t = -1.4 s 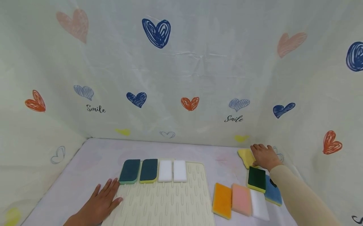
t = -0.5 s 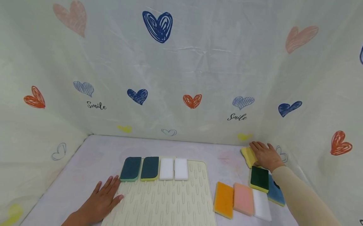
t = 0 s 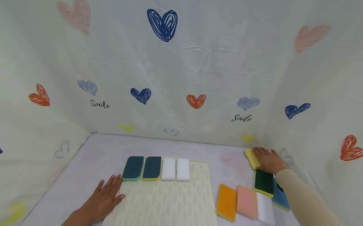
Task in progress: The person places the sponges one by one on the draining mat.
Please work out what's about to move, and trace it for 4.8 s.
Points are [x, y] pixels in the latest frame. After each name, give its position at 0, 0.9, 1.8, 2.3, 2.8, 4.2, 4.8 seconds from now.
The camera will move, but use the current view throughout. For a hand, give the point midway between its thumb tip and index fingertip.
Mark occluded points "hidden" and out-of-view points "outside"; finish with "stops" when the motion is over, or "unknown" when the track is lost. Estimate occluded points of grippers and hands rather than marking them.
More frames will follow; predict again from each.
yellow sponge: [252, 158] [256, 156] [241, 153] [231, 156] [208, 165] [199, 169] [199, 169]
right hand: [255, 160] [259, 158] [244, 155] [232, 157] [209, 166] [198, 171] [201, 167]

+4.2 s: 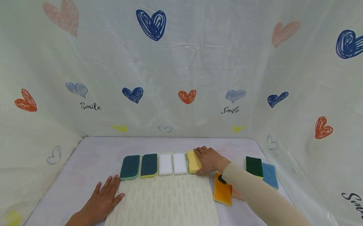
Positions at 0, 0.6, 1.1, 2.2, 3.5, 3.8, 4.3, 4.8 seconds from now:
orange sponge: [222, 190] [222, 190] [222, 190] [222, 190] [221, 181] [219, 175] [211, 170] [194, 171]
right hand: [194, 163] [196, 160] [205, 160] [224, 189] [222, 185] [219, 177] [211, 172] [195, 175]

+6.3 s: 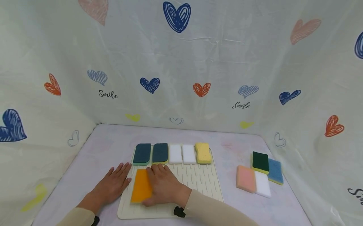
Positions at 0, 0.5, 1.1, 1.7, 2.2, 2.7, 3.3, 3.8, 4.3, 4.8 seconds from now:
right hand: [142, 188] [136, 190] [136, 190] [136, 189] [147, 178] [191, 164] [235, 172] [247, 176] stops

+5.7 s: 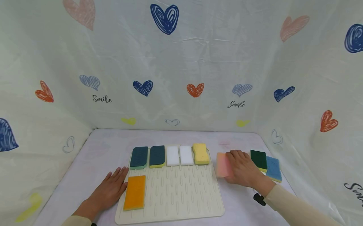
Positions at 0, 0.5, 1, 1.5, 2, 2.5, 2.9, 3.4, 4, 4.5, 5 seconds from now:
pink sponge: [225, 165] [213, 166] [201, 170] [188, 178] [175, 182] [166, 186] [159, 189] [155, 190] stops
right hand: [225, 167] [214, 168] [202, 172] [189, 179] [176, 184] [166, 187] [159, 190] [155, 192] [154, 192] [154, 190] [190, 167]

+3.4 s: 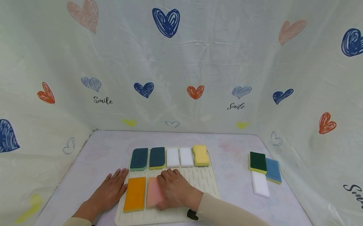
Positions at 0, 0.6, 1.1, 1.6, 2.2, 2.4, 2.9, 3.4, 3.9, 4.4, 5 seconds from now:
dark green and yellow sponge: [258, 162] [258, 162] [258, 162] [258, 162] [258, 162] [258, 162] [261, 161] [261, 161] [259, 160] [253, 161] [236, 163]
white sponge: [260, 185] [260, 185] [260, 185] [260, 185] [260, 185] [260, 185] [260, 185] [260, 185] [261, 184] [255, 187] [245, 192]
right hand: [155, 194] [154, 194] [155, 192] [190, 169] [249, 157] [256, 159] [260, 163] [261, 165] [259, 162] [252, 163] [234, 164]

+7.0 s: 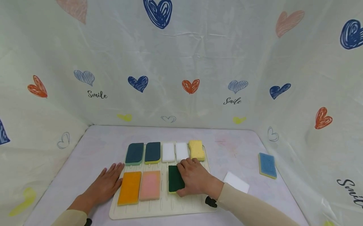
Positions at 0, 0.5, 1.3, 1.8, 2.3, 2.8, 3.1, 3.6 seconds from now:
dark green and yellow sponge: [176, 179] [171, 184] stops
right hand: [176, 180] [170, 186] [168, 185] [168, 185] [167, 184] [182, 179] [209, 172] [237, 178]

